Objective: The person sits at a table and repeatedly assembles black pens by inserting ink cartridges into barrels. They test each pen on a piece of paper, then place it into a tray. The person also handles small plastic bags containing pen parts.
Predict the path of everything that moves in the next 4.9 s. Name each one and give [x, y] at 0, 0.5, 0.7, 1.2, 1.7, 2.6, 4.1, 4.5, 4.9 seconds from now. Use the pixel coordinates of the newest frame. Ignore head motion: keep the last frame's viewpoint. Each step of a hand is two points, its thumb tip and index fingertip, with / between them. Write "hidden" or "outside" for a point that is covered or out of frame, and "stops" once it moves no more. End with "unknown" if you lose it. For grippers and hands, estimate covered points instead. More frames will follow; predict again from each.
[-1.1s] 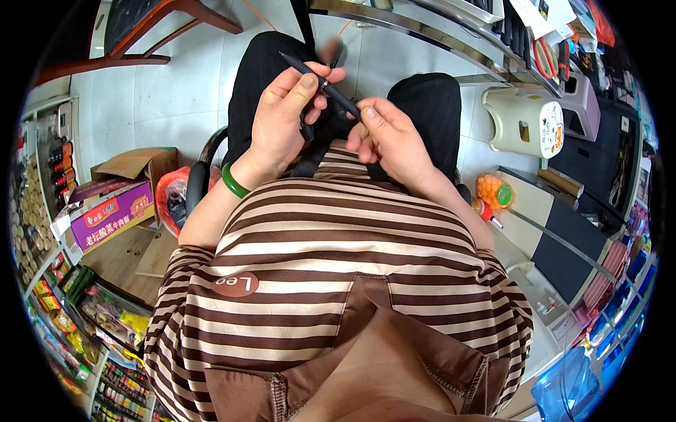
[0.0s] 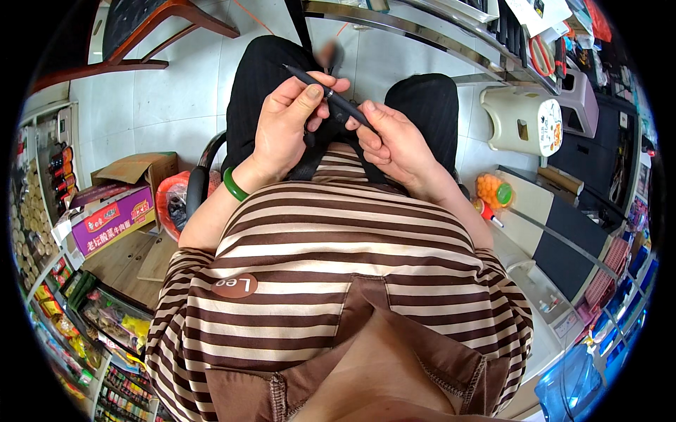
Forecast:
black pen: [331, 96] [329, 96] [342, 82] [376, 120] [370, 131] [331, 153] [506, 65] [498, 22] hidden
black pen cap: [309, 136] [308, 137] [302, 127] [318, 149] [319, 157] [304, 166] [502, 44] [496, 8] hidden
left hand: [315, 84]/[330, 80] [314, 82]/[331, 82] [277, 64]/[334, 66] [312, 86]/[364, 96] [330, 95]/[368, 108] [327, 92]/[357, 112] [281, 81]/[287, 82] stops
right hand: [370, 106]/[355, 121] [358, 117]/[343, 122] [375, 108]/[364, 103] [404, 118]/[398, 110] [399, 123]/[392, 117] [345, 144]/[342, 151] [512, 94]/[506, 88] [496, 33]/[502, 26] [495, 33]/[497, 26]

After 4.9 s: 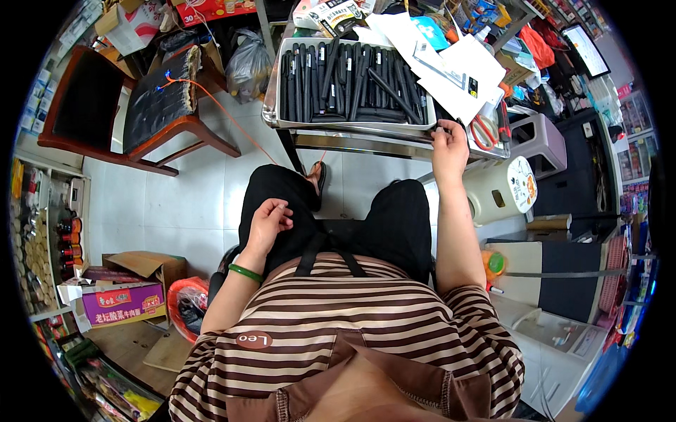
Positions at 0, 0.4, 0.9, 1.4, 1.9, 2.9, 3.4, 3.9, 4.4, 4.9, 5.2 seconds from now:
bunch of black pens: [450, 129] [450, 129] [450, 129] [450, 129] [450, 129] [441, 113] [444, 109] [468, 152] [354, 184] [296, 154] [233, 129]
left hand: [282, 205]/[287, 205] [289, 209]/[293, 210] [295, 208]/[299, 210] [277, 205]/[274, 190] [274, 190]/[272, 179] [273, 193]/[271, 184] [272, 193]/[271, 185] [265, 191]/[255, 192] [281, 232]/[279, 226] [319, 154]/[321, 140] [233, 114]/[245, 96]
right hand: [439, 131]/[440, 124] [399, 122]/[396, 115] [330, 107]/[324, 92] [351, 151]/[340, 142] [468, 150]/[465, 139] [435, 128]/[456, 106] [445, 129]/[456, 117] [477, 183]/[479, 169] [374, 217]/[374, 194] [327, 202]/[331, 147] [365, 156]/[347, 128]

